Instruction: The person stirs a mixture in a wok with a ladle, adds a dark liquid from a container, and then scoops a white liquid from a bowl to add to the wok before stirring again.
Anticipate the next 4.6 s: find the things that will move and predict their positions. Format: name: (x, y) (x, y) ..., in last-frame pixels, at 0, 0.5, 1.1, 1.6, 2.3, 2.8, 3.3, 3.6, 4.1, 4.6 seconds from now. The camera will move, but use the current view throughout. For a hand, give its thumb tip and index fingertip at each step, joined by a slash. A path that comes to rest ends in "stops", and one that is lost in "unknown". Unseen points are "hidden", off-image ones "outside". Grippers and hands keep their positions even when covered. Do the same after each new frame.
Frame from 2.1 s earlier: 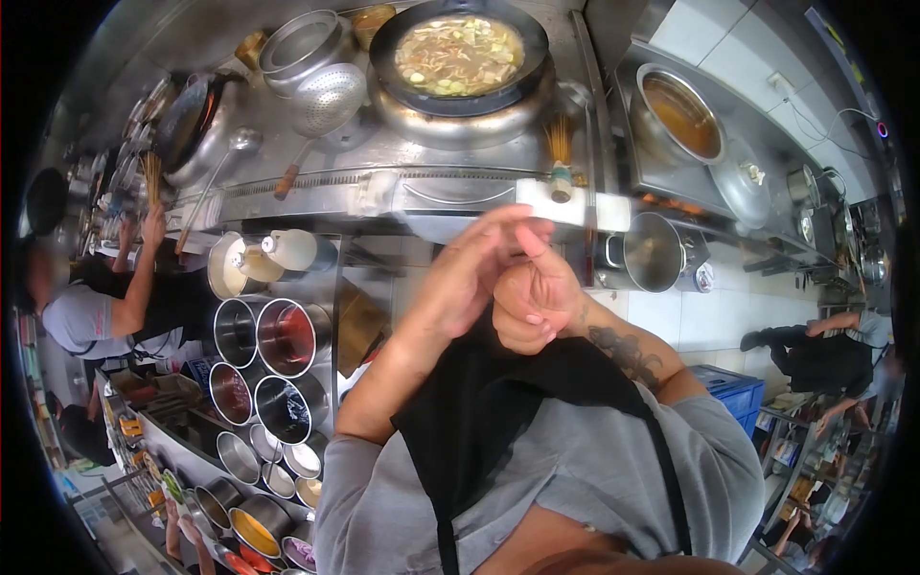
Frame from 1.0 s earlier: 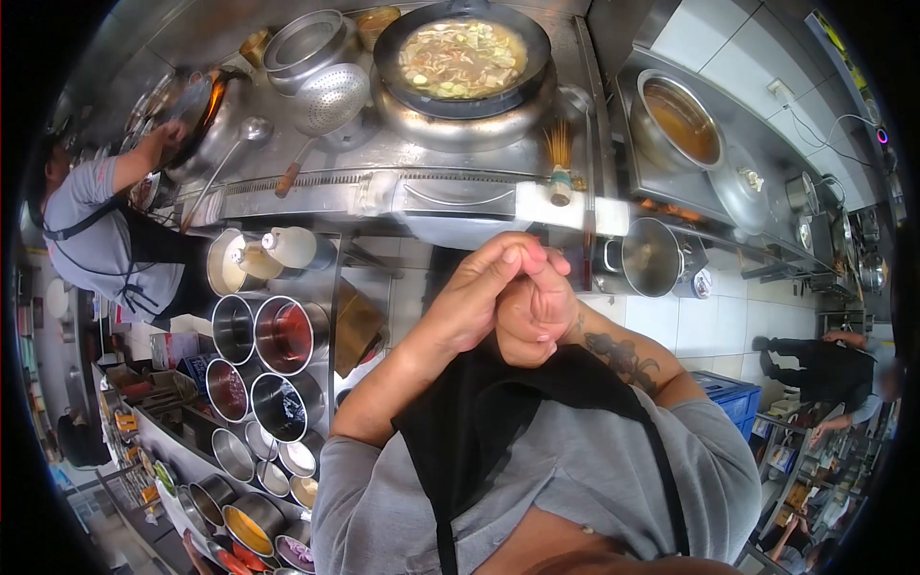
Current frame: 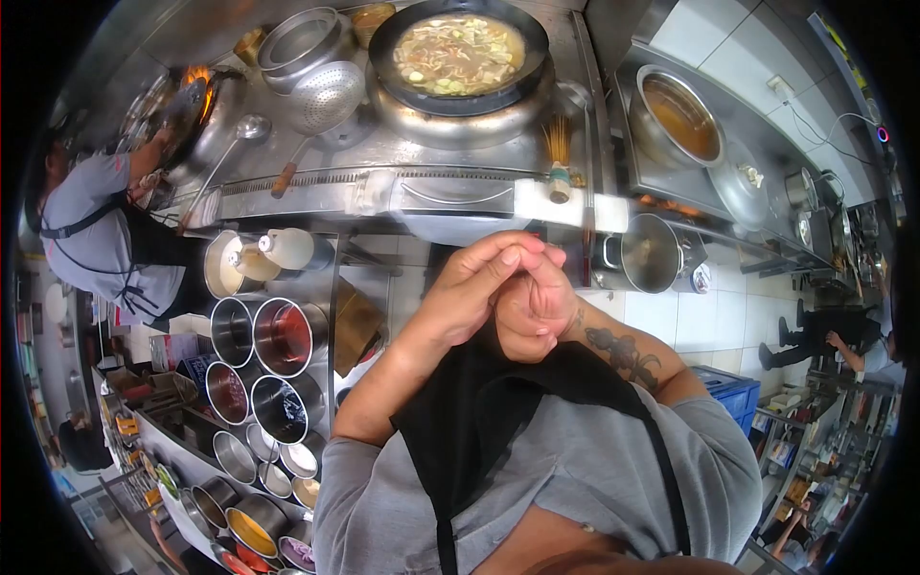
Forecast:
long steel ladle with wooden grip: (589, 172) (589, 172) (589, 172) (589, 172) (603, 158) (598, 122) (530, 26) (481, 45) (504, 33) (520, 54)
left hand: (514, 250)/(541, 250) (511, 242)/(530, 247) (494, 244)/(492, 231) (546, 262)/(550, 246) (489, 224)/(492, 216) (478, 229)/(489, 232) (412, 249)/(404, 256) (399, 333)/(395, 342) (405, 310)/(406, 319) (397, 320)/(394, 327)
right hand: (523, 242)/(549, 327) (519, 237)/(544, 319) (501, 236)/(500, 241) (491, 283)/(482, 274) (589, 219)/(595, 211) (601, 191)/(603, 192) (550, 80)/(556, 76) (507, 76)/(499, 76) (552, 102)/(539, 84) (561, 113)/(557, 95)

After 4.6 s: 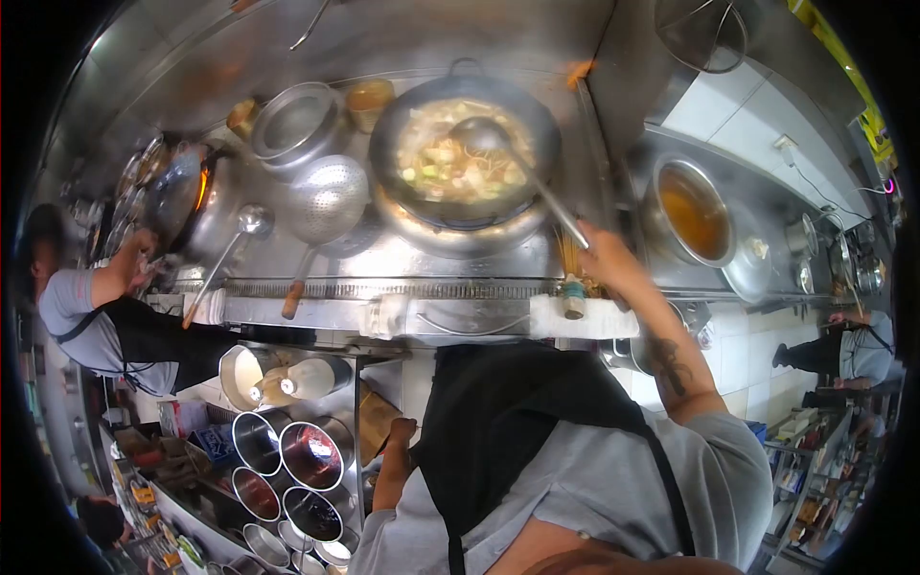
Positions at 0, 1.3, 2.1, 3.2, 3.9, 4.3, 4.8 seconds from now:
long steel ladle with wooden grip: (543, 191) (526, 205) (511, 184) (523, 179) (499, 162) (505, 190) (528, 192)
right hand: (583, 254)/(579, 227) (576, 259)/(571, 243) (531, 218)/(524, 218) (559, 235)/(557, 207) (508, 198)/(505, 199) (536, 243)/(531, 237) (569, 252)/(567, 226)

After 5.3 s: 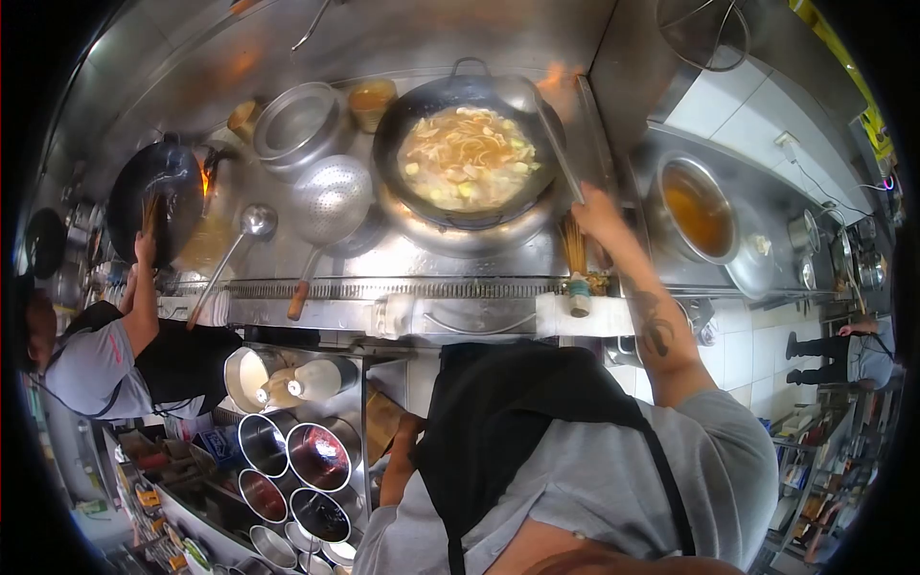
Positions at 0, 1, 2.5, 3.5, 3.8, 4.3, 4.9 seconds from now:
long steel ladle with wooden grip: (556, 147) (542, 183) (577, 193) (334, 95) (293, 132) (312, 146) (381, 196)
left hand: (425, 419)/(421, 422) (420, 343)/(424, 346) (508, 229)/(503, 221) (363, 345)/(357, 334) (334, 364)/(329, 354) (328, 253)/(337, 251) (358, 210)/(359, 205)
right hand: (575, 205)/(578, 193) (576, 257)/(568, 226) (614, 272)/(612, 242) (342, 117)/(349, 121) (302, 151)/(307, 155) (337, 144)/(327, 152) (429, 233)/(414, 225)

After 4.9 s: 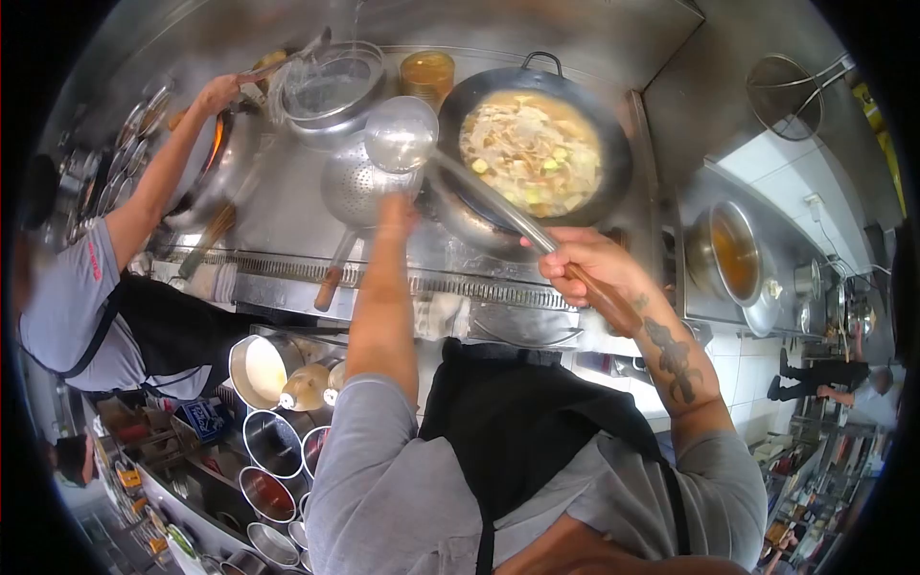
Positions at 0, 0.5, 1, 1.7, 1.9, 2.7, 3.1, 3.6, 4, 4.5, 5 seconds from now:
long steel ladle with wooden grip: (496, 204) (501, 217) (568, 237) (622, 242) (660, 214) (664, 220) (634, 192) (608, 186) (615, 211) (656, 214) (632, 211)
left hand: (406, 194)/(407, 188) (412, 181)/(417, 181) (422, 228)/(416, 227) (499, 277)/(493, 263) (547, 257)/(545, 251) (577, 242)/(566, 244) (575, 245)/(562, 250) (583, 253)/(576, 246) (685, 381)/(688, 366) (637, 349)/(645, 328) (433, 408)/(430, 405)
right hand: (554, 262)/(530, 246) (576, 316)/(568, 265) (615, 335)/(601, 302) (647, 307)/(645, 287) (668, 301)/(671, 272) (662, 293)/(658, 283) (634, 234)/(636, 237) (612, 228)/(613, 230) (644, 255)/(629, 246) (669, 259)/(663, 251) (643, 254)/(641, 251)

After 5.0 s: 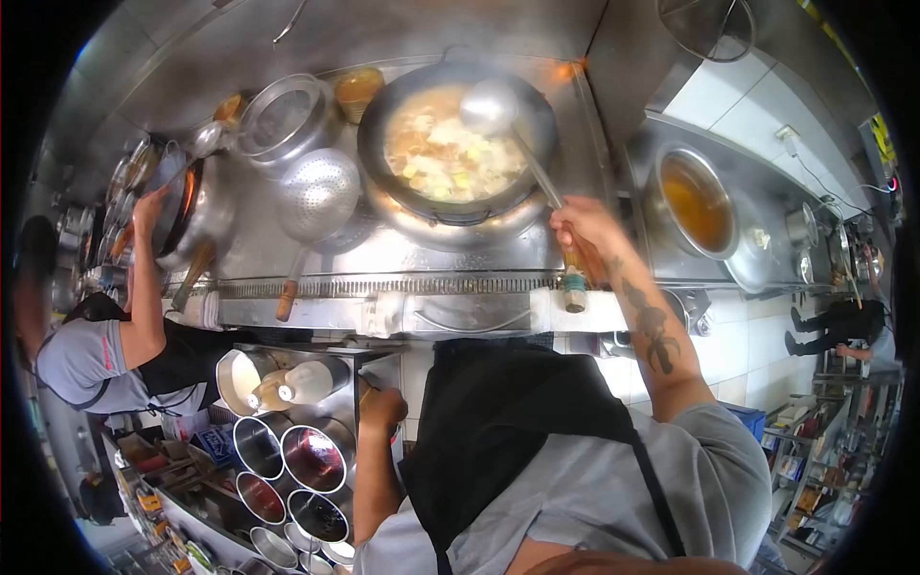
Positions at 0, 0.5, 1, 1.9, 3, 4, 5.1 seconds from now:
long steel ladle with wooden grip: (536, 172) (517, 169) (522, 186) (552, 203) (534, 209) (531, 194) (502, 209)
left hand: (393, 403)/(393, 400) (402, 444)/(402, 442) (405, 445)/(405, 442) (392, 394)/(392, 386) (539, 372)/(542, 358) (404, 453)/(404, 457) (400, 444)/(400, 445)
right hand: (557, 215)/(556, 213) (535, 209)/(537, 210) (564, 228)/(548, 225) (599, 254)/(584, 247) (631, 295)/(593, 282) (585, 244)/(565, 236) (561, 255)/(538, 249)

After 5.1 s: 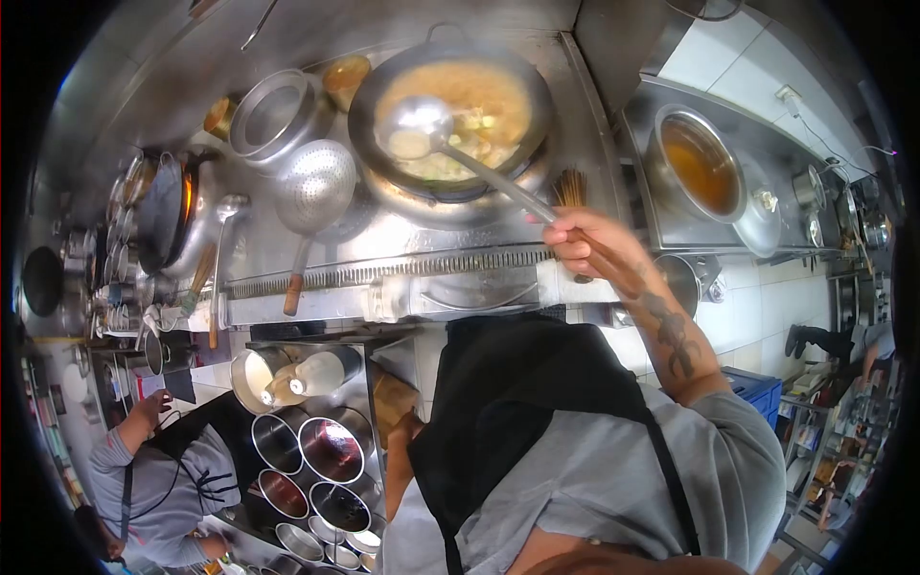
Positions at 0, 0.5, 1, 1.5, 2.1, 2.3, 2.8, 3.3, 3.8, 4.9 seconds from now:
long steel ladle with wooden grip: (496, 181) (649, 176) (643, 164) (508, 156) (490, 158) (533, 139) (575, 199) (552, 139) (510, 83) (251, 141)
left hand: (417, 428)/(417, 430) (414, 419)/(414, 420) (414, 417)/(413, 416) (424, 433)/(425, 432) (425, 428)/(425, 426) (422, 418)/(422, 417) (414, 393)/(414, 391) (420, 394)/(418, 392) (260, 414)/(254, 404) (257, 388)/(245, 381)
right hand: (560, 223)/(537, 220) (676, 252)/(665, 236) (655, 235)/(650, 229) (526, 192)/(523, 190) (526, 193)/(528, 196) (583, 198)/(575, 172) (663, 257)/(639, 220) (570, 193)/(571, 168) (570, 173)/(565, 141) (255, 143)/(258, 144)

